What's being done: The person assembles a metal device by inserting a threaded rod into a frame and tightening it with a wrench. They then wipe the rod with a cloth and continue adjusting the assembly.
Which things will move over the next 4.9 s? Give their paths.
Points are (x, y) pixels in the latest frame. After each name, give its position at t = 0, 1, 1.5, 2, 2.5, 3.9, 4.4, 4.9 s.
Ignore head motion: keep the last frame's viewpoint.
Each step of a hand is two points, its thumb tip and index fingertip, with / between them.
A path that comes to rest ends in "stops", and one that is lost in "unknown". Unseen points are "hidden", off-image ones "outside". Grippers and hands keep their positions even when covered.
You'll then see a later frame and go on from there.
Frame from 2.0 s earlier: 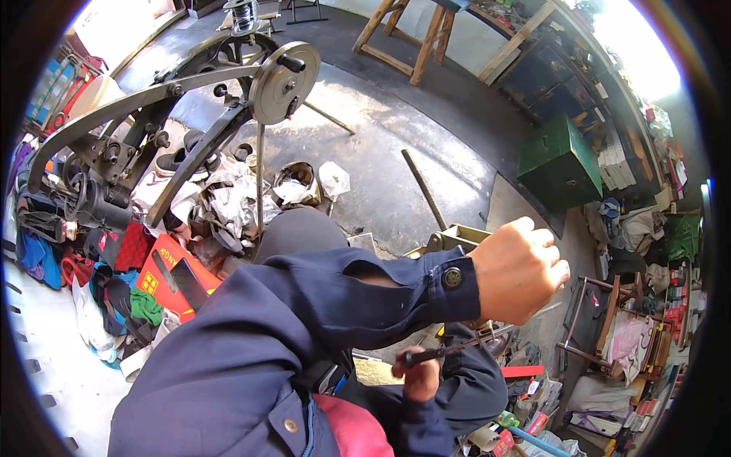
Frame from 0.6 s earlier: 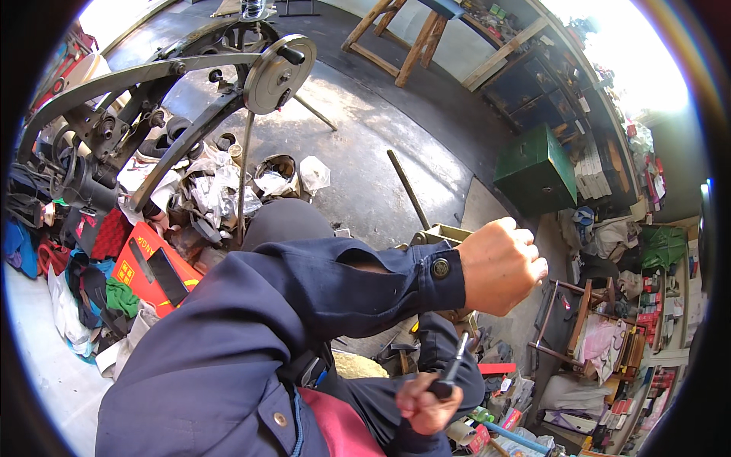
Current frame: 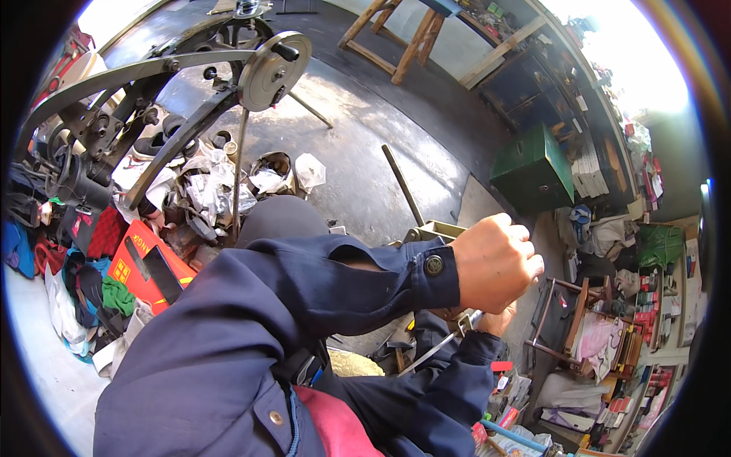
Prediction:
metal scissor jack with threaded rod: (434, 232) (433, 235) (432, 229) (437, 227) (444, 305) (467, 308) stops
pointed steel tool with black handle: (455, 334) (487, 319) (448, 328) (469, 344) (452, 316) (424, 310) (453, 338) (445, 312)
left hand: (522, 281)/(519, 273) (522, 285)/(516, 278) (526, 272)/(519, 266) (526, 269)/(519, 261) (524, 271)/(518, 266) (518, 268)/(515, 265) stops
right hand: (508, 279)/(505, 274) (546, 294)/(539, 298) (426, 314)/(403, 317) (465, 388)/(440, 383) (508, 271)/(495, 270) (474, 282)/(458, 278) (392, 387)/(379, 378) (508, 272)/(502, 269)

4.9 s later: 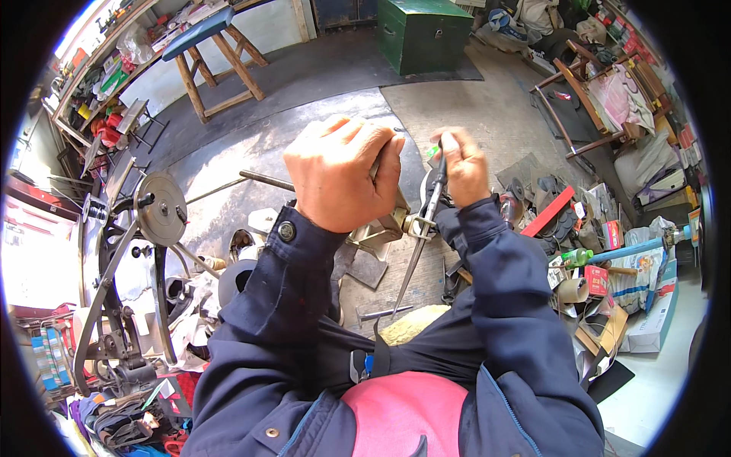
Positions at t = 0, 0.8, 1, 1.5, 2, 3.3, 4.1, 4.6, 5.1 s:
metal scissor jack with threaded rod: (383, 225) (375, 236) (373, 232) (367, 229) (371, 237) (366, 246) (372, 200) (387, 207) (385, 203)
pointed steel tool with black handle: (427, 223) (439, 212) (432, 216) (426, 239) (437, 216) (452, 203) (407, 246) (407, 222) (383, 235)
left hand: (390, 140)/(385, 141) (401, 142)/(390, 148) (392, 141)/(388, 141) (392, 130)/(383, 135) (402, 141)/(389, 146) (413, 140)/(399, 143) (361, 112)/(354, 115) (380, 120)/(372, 135) (373, 118)/(366, 134)
right hand: (441, 137)/(437, 139) (452, 197)/(473, 228) (452, 126)/(457, 128) (408, 296)/(382, 314) (469, 136)/(482, 162) (465, 122)/(466, 121) (365, 333)/(368, 336) (442, 127)/(448, 133) (402, 253)/(372, 275)

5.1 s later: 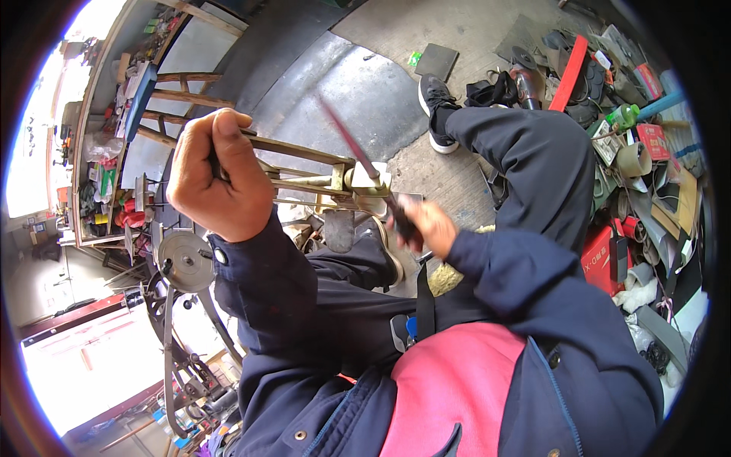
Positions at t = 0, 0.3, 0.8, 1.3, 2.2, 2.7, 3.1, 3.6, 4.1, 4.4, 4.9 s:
metal scissor jack with threaded rod: (306, 177) (307, 180) (308, 195) stops
pointed steel tool with black handle: (377, 183) (382, 206) (403, 172) (398, 203) (403, 182) (365, 219) (389, 158) (403, 185) (352, 225) (375, 146) (404, 176)
left hand: (223, 113)/(240, 125) (237, 111)/(242, 118) (252, 123)/(253, 131) (246, 109)/(249, 120) (253, 117)/(253, 124) (247, 104)/(251, 117) (259, 119)/(257, 127) (253, 111)/(253, 121) stops
right hand: (403, 194)/(389, 228) (363, 328)/(368, 314) (378, 62)/(392, 63) (410, 306)/(384, 299) (415, 190)/(409, 199) (357, 331)/(391, 297) (359, 46)/(370, 45) (406, 249)/(401, 267) (353, 301)/(385, 262) (340, 39)/(342, 34) (407, 177)/(411, 199)

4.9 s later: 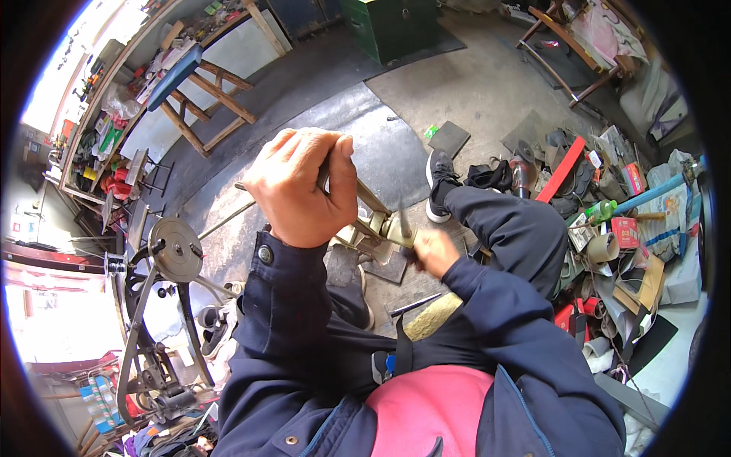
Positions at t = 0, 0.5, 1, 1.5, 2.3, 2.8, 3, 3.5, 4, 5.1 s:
metal scissor jack with threaded rod: (365, 217) (366, 215) (367, 216) (362, 215) (358, 204) (273, 256) (297, 239) (333, 219) (331, 218) (321, 226)
pointed steel tool with black handle: (407, 232) (399, 242) (411, 213) (376, 258) (367, 253) (452, 175) (453, 181) (455, 198) (458, 224) (450, 290)
left hand: (344, 140)/(340, 148) (345, 140)/(342, 148) (344, 140)/(338, 149) (326, 150)/(323, 162) (307, 152)/(310, 160) (338, 162)/(320, 162) (366, 164)/(344, 164) (388, 169)/(372, 156) (386, 157)/(367, 142) (384, 158)/(364, 154)
right hand: (409, 233)/(407, 253) (381, 285)/(388, 300) (408, 130)/(409, 124) (416, 209)/(404, 218) (373, 249)/(395, 188) (379, 246)/(392, 197) (398, 247)/(410, 199) (434, 260)/(449, 212) (464, 223)/(461, 204) (463, 266)/(436, 286)

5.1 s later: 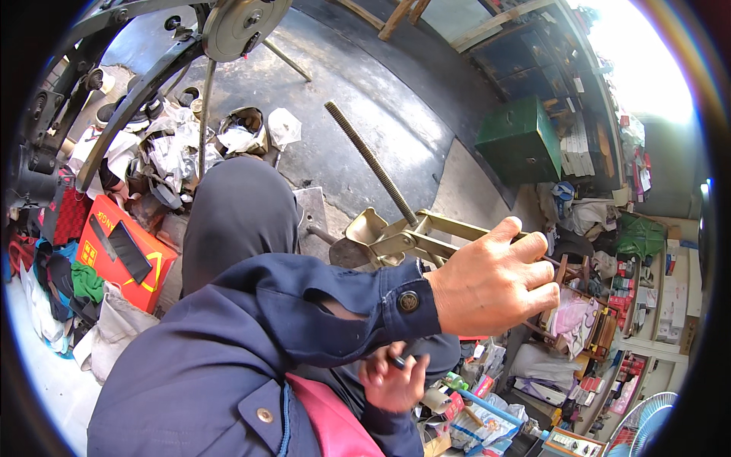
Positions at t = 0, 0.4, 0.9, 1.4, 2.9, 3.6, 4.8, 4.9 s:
metal scissor jack with threaded rod: (420, 238) (422, 239) (421, 234) (419, 234) (422, 235) (434, 235) (458, 263) (456, 262)
pointed steel tool with black handle: (402, 356) (416, 354) (434, 350) (454, 346) (374, 342) hidden (371, 228) (363, 221)
left hand: (530, 302)/(537, 296) (528, 306)/(538, 296) (533, 304)/(537, 296) (530, 295)/(539, 289) (523, 295)/(537, 295) (515, 278)/(536, 286) (526, 228)/(509, 216) (521, 227)/(505, 215)
right hand: (426, 353)/(395, 344) (547, 304)/(531, 310) (498, 320)/(481, 306) (446, 383)/(424, 368) (402, 324)/(364, 326) (519, 227)/(503, 224) (470, 184)/(441, 182) (452, 185)/(422, 191)

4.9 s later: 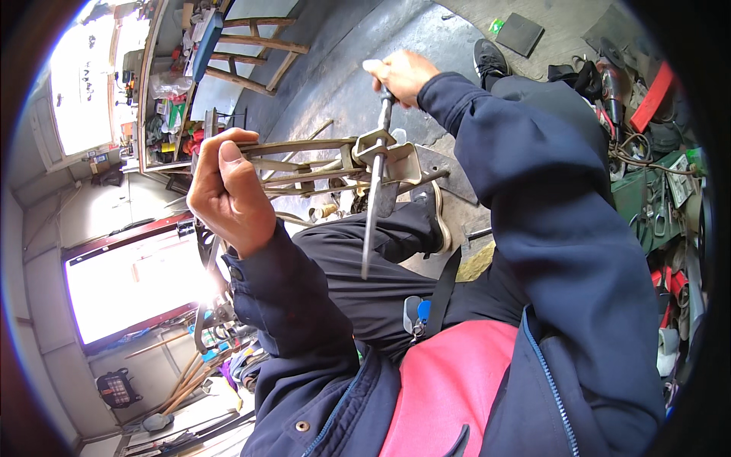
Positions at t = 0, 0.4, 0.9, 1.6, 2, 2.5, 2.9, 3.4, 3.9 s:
metal scissor jack with threaded rod: (314, 167) (311, 171) (308, 161) (327, 154) (331, 148) (331, 149) (330, 150) (314, 154) (299, 159)
pointed steel tool with black handle: (378, 166) (385, 155) (337, 133) (339, 118) (339, 110) (335, 113) (339, 115) (338, 116) (347, 142)
left hand: (232, 146)/(249, 136) (255, 142)/(247, 141) (225, 135)/(230, 131) (255, 130)/(262, 125) (260, 131)/(265, 125) (251, 134)/(259, 128) (246, 134)/(252, 128) (236, 129)/(245, 125) (221, 132)/(228, 124)
right hand: (359, 64)/(378, 88) (400, 94)/(399, 116) (393, 89)/(390, 106) (388, 89)/(394, 111) (386, 88)/(392, 114) (377, 91)/(384, 118) (375, 93)/(383, 119) (393, 97)/(398, 112) (391, 102)/(392, 109)

